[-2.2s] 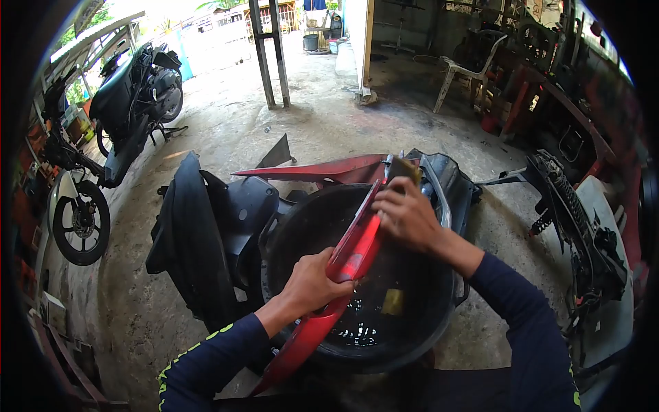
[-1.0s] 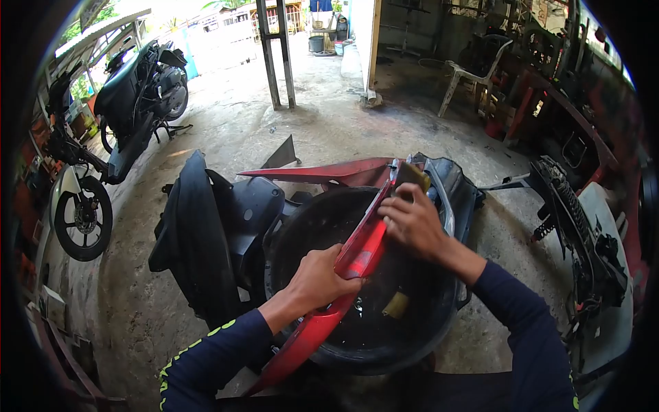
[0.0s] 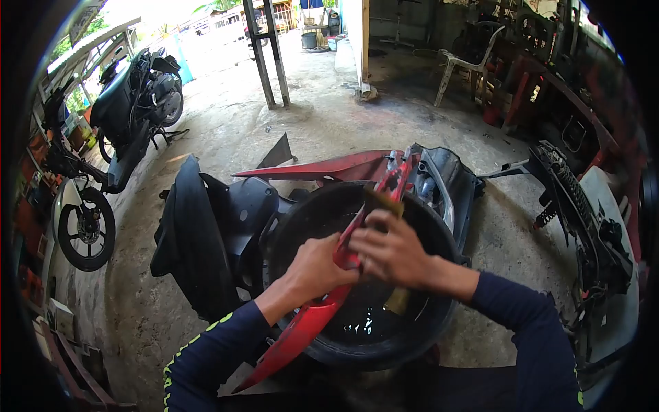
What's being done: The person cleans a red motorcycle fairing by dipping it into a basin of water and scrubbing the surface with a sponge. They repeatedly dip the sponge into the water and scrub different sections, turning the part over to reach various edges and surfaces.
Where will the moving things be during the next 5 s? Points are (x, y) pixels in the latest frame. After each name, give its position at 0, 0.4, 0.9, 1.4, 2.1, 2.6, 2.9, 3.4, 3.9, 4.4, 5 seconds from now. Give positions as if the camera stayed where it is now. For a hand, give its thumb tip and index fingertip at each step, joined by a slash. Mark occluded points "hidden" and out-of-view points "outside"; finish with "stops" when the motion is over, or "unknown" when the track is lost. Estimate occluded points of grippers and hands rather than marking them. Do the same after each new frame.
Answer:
yellow sponge with dark abrasive sheet: (383, 207) (407, 171) (394, 199) (396, 185) (383, 205) (383, 203) (393, 192) (410, 175) (400, 183) (385, 206) (395, 186)
right hand: (366, 256)/(355, 244) (387, 214)/(378, 201) (373, 244)/(363, 233) (372, 230)/(365, 216) (365, 248)/(354, 237) (364, 248)/(353, 237) (367, 236)/(358, 220) (382, 217)/(375, 203) (374, 221)/(365, 210) (367, 239)/(359, 228) (371, 228)/(366, 215)

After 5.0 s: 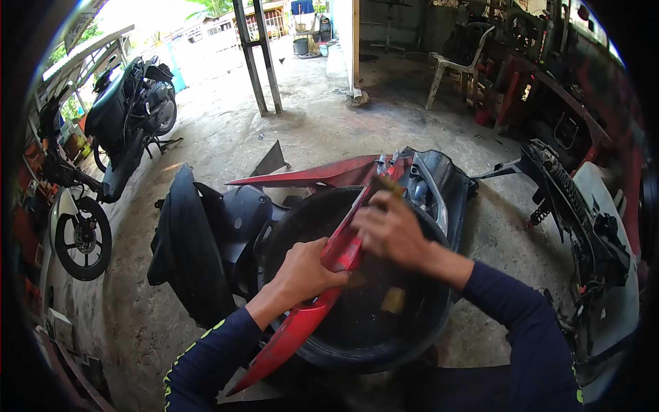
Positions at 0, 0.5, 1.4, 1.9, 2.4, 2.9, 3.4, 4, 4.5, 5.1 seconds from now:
red motorcycle fairing: (333, 264) (329, 262) (330, 263) (319, 259) (324, 251) (327, 242) (327, 243) (327, 242) (329, 241) (325, 249)
yellow sponge with dark abrasive sheet: (385, 191) (368, 209) (368, 208) (399, 232) (394, 264) hidden hidden hidden (379, 226) (389, 202)
left hand: (346, 272)/(333, 248) (343, 272)/(332, 248) (345, 273)/(331, 251) (326, 273)/(313, 242) (325, 275)/(337, 228) (329, 266)/(335, 217) (333, 260)/(329, 215) (331, 266)/(330, 235) (342, 270)/(342, 244) (327, 247)/(337, 218)
right hand: (363, 233)/(357, 220) (351, 256)/(340, 244) (351, 251)/(341, 241) (409, 225)/(400, 229) (388, 259)/(388, 263) (380, 298)/(383, 291) (392, 297)/(390, 292) (386, 284)/(389, 281) (380, 236)/(374, 233) (389, 209)/(380, 203)

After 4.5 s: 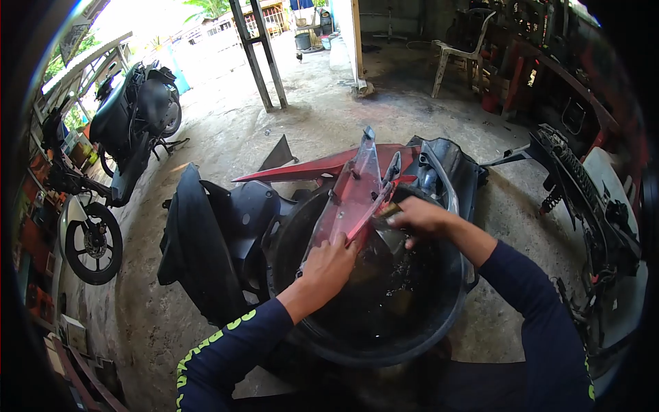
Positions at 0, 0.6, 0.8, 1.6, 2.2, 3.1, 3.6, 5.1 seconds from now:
red motorcycle fairing: (338, 233) (333, 241) (337, 241) (330, 248) (335, 250) (342, 248) (347, 246) (340, 252)
yellow sponge with dark abrasive sheet: (388, 216) (398, 192) (388, 195) (337, 216) (378, 188) (383, 182) (391, 177) (361, 206)
left hand: (351, 263)/(351, 236) (336, 239)/(344, 210) (345, 253)/(349, 214) (334, 252)/(320, 226) (340, 251)/(335, 239) (343, 254)/(341, 243) (345, 253)/(342, 243) (340, 251)/(338, 240)
right hand: (389, 227)/(384, 224) (398, 198)/(388, 193) (395, 246)/(390, 245) (353, 217)/(333, 208) (366, 228)/(351, 210) (369, 225)/(360, 212) (369, 220)/(360, 205) (349, 235)/(342, 225)

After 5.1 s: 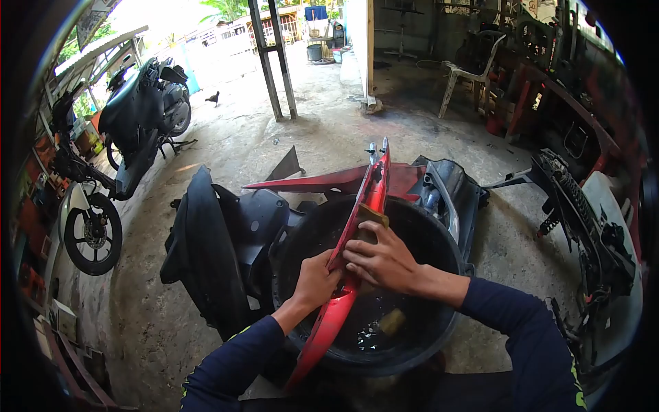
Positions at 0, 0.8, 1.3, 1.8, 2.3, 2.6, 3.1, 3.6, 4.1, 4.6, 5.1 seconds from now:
red motorcycle fairing: (346, 264) (346, 261) (349, 258) (355, 261) (352, 261) (346, 256) (358, 263) (358, 259) (358, 253) stops
yellow sponge with dark abrasive sheet: (371, 221) (369, 213) (381, 197) (387, 185) (380, 208) (410, 196) (406, 208) (403, 221) (382, 231) (381, 240) (381, 215)
right hand: (357, 248)/(352, 238) (358, 240)/(353, 233) (360, 233)/(358, 224) (369, 233)/(362, 223) (372, 238)/(363, 229) (405, 202)/(399, 200) (392, 296)/(393, 287) (396, 224)/(393, 224) (370, 230)/(380, 229) (370, 232)/(378, 236) (369, 216)/(377, 222)

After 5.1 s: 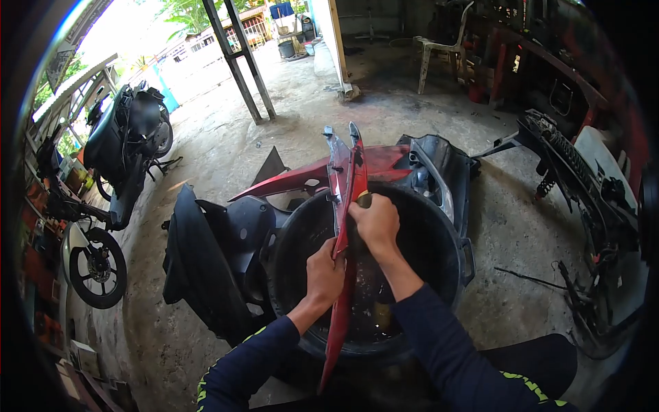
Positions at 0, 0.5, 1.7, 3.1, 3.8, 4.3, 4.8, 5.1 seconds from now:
yellow sponge with dark abrasive sheet: (362, 203) (357, 212) (356, 198) (356, 212) (357, 205) (374, 179) (392, 259) (385, 232)
left hand: (340, 253)/(341, 239) (337, 249)/(338, 235) (338, 253)/(338, 241) (339, 252)/(338, 239) (339, 250)/(340, 238) (336, 255)/(334, 245) (331, 248)/(332, 245) (325, 241)/(328, 241)
right hand: (350, 206)/(361, 210) (346, 212)/(358, 218) (344, 205)/(357, 208) (345, 212)/(357, 213) (345, 210)/(358, 211) (363, 189)/(376, 179) (391, 267)/(395, 261) (384, 232)/(381, 233)

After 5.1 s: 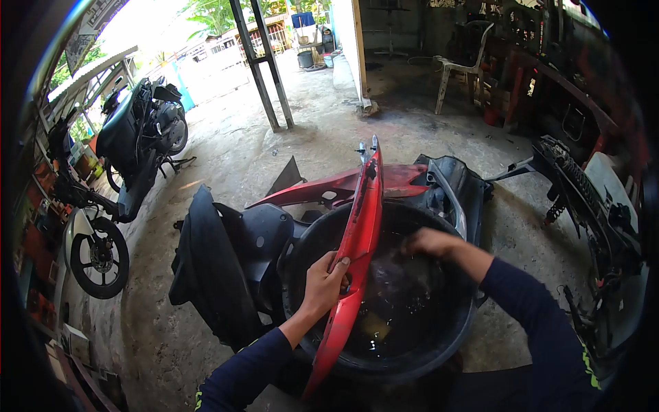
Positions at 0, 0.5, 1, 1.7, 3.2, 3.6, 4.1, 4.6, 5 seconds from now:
yellow sponge with dark abrasive sheet: (404, 250) (399, 230) (392, 199) (420, 177) hidden (395, 211) (406, 188) (396, 192) (394, 195)
left hand: (348, 256)/(350, 256) (348, 254)/(352, 261) (359, 262)/(356, 252) (349, 263)/(348, 244) (348, 264)/(348, 254) (357, 268)/(358, 259) (364, 264)/(364, 258) (362, 265)/(363, 256) (349, 289)/(357, 258)
right hand: (403, 251)/(399, 251) (365, 217)/(344, 216) (397, 239)/(375, 227) (409, 226)/(387, 196) (407, 280)/(398, 280) (381, 254)/(367, 240) (382, 237)/(375, 223) (380, 242)/(369, 231) (383, 238)/(373, 225)

